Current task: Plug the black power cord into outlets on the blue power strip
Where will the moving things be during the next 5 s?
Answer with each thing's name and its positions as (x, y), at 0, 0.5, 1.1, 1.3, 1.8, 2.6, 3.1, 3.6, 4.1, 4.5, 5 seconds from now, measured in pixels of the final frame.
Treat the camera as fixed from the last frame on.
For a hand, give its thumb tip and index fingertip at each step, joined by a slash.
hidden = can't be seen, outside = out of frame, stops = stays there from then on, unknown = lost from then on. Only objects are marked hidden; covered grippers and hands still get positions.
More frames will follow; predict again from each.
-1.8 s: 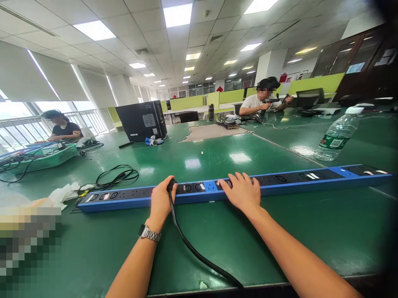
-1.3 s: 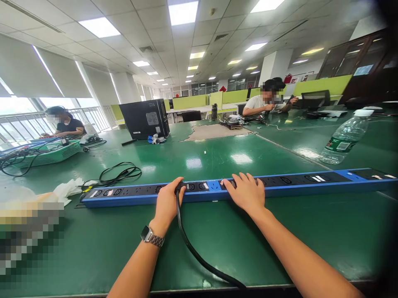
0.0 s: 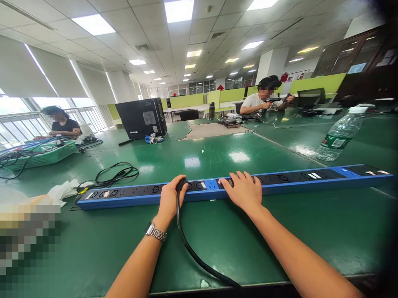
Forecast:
black power cord: (187, 245) (190, 244) (185, 242) (179, 241) (182, 244) (210, 239) (213, 239) (217, 235) (216, 235) (212, 238) (217, 236)
left hand: (187, 184)/(187, 178) (189, 185)/(190, 177) (182, 183)/(182, 177) (178, 184)/(177, 178) (180, 188)/(181, 180) (206, 183)/(205, 176) (205, 182)/(204, 176) (211, 182)/(213, 174) (215, 181)/(215, 176) (209, 184)/(210, 178) (209, 182)/(210, 174)

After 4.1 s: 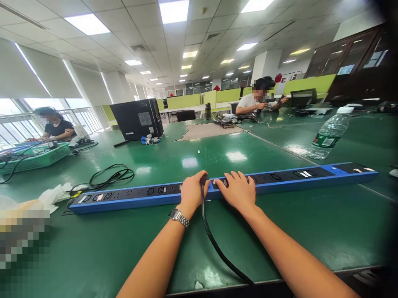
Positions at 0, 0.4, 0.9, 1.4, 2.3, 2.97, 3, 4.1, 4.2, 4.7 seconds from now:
black power cord: (210, 235) (206, 239) (211, 237) (215, 234) (227, 235) (224, 233) (225, 233) (259, 232) (266, 232) (272, 230)
left hand: (209, 182)/(209, 176) (203, 184)/(204, 178) (203, 182)/(204, 175) (208, 180)/(208, 174) (209, 186)/(208, 177) (204, 186)/(198, 171) (204, 186)/(199, 171) (210, 188)/(211, 186) stops
right hand: (218, 179)/(225, 176) (218, 180)/(225, 175) (218, 180)/(225, 176) (218, 180)/(225, 176) (218, 180)/(224, 176) (202, 179)/(207, 182) (202, 179)/(206, 181) (228, 174)/(231, 178) (232, 174)/(235, 179) (238, 173)/(242, 178)

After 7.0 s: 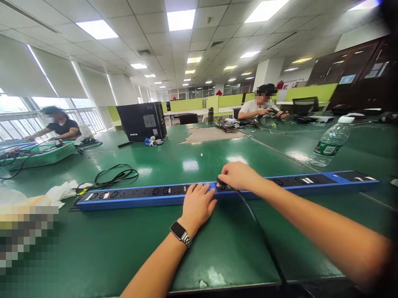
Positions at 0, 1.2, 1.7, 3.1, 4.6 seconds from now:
black power cord: (262, 233) (236, 237) (206, 243) (189, 242) (234, 234)
left hand: (216, 199)/(217, 191) (212, 187)/(214, 181) (192, 184)/(193, 180) (179, 184)/(177, 179) (216, 184)/(215, 180)
right hand: (224, 176)/(225, 181) (220, 185)/(226, 180) (214, 186)/(225, 181) (217, 185)/(225, 181) (227, 186)/(226, 179)

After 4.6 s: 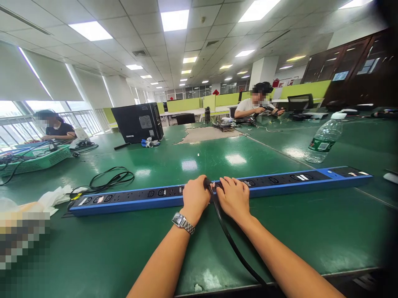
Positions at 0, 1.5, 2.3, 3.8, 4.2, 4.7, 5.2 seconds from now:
black power cord: (228, 235) (230, 237) (241, 233) (235, 236) stops
left hand: (209, 185)/(208, 181) (212, 186)/(214, 179) (213, 185)/(216, 178) (212, 188)/(212, 181) (215, 186)/(213, 178) stops

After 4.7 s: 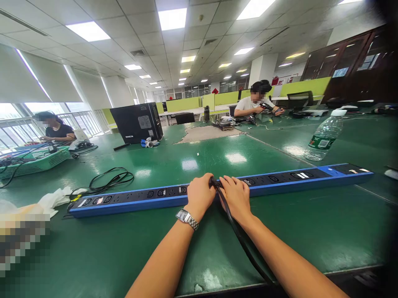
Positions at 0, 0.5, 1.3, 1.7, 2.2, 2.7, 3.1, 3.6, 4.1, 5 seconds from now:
black power cord: (238, 236) (235, 235) (217, 238) (222, 237) (224, 238) (227, 238) (219, 239) (215, 239) (226, 239) (225, 231)
left hand: (212, 185)/(213, 178) (217, 185)/(216, 178) (210, 186)/(210, 180) (209, 187)/(210, 180) (211, 189)/(210, 181) (211, 190)/(212, 181) (209, 186)/(211, 178) (207, 187)/(208, 180) (208, 189)/(208, 181) (203, 189)/(199, 173)
right hand: (222, 186)/(219, 179) (223, 187)/(219, 179) (222, 185)/(219, 180) (218, 186)/(218, 179) (218, 186)/(218, 179) (218, 186)/(218, 180) (218, 186)/(218, 179) (218, 186)/(218, 179) (218, 186)/(218, 180) (202, 178)/(205, 180)

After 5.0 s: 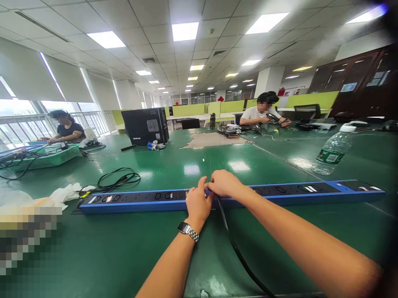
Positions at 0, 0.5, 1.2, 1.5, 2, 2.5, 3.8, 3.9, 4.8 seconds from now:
black power cord: (231, 238) (266, 237) (285, 237) (288, 239) (287, 241) (286, 240) (282, 229) (280, 230) (288, 234)
left hand: (210, 194)/(207, 178) (217, 198)/(218, 196) (218, 200)/(218, 196) (218, 201)/(218, 196) (218, 201)/(218, 196) (218, 201)/(218, 196) (216, 199)/(219, 194) (215, 199)/(219, 194) (215, 202)/(216, 197)
right hand: (210, 183)/(212, 186) (231, 185)/(232, 190) (239, 185)/(238, 188) (241, 186)/(242, 191) (235, 186)/(235, 192) (239, 185)/(239, 190) (242, 185)/(243, 190) (241, 186)/(243, 191) (238, 175)/(242, 182)

